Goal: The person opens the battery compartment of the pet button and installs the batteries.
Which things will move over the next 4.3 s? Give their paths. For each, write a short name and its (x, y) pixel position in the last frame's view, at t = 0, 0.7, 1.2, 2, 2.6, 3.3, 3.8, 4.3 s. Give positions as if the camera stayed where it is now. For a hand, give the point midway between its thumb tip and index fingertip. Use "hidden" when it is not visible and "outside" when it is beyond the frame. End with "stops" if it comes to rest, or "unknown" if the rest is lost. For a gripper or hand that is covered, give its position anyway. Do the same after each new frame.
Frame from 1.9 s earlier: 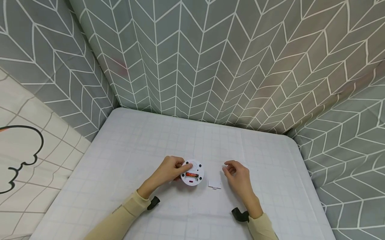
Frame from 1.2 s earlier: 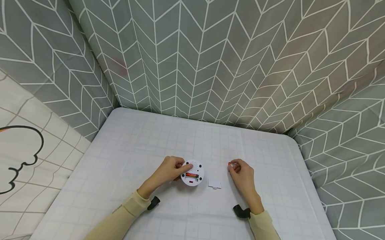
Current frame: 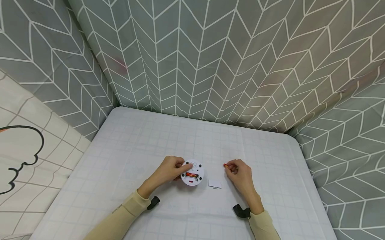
red battery: (227, 167) (223, 167) (219, 168) (212, 172) (207, 176) (205, 178) (203, 179) (199, 179)
right hand: (226, 169) (223, 169) (218, 171) (211, 175) (206, 179) (202, 181) (199, 181) (196, 182)

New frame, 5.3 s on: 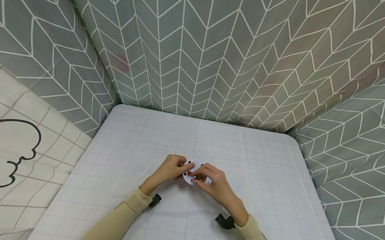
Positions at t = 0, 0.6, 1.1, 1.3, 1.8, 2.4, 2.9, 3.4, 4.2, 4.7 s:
right hand: (191, 180) (190, 181) (192, 179) (195, 174) (192, 170) (191, 169) (191, 169) (191, 169) (193, 171) (194, 173)

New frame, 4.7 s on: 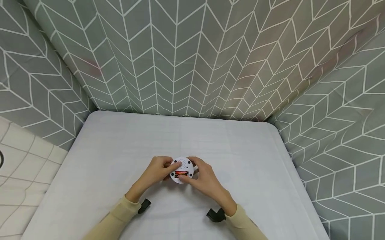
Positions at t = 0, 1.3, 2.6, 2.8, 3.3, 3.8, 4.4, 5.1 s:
white battery cover: hidden (203, 177) (187, 174) (185, 174) (183, 175) stops
right hand: (180, 170) (201, 182) (185, 178) (184, 179) (181, 179) (180, 181) (179, 182) (180, 177)

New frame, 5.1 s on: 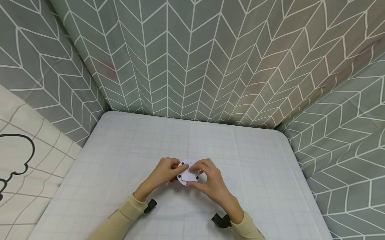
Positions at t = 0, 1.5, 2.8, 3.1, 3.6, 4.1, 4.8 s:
right hand: (187, 179) (187, 171) (192, 170) (193, 172) (191, 169) stops

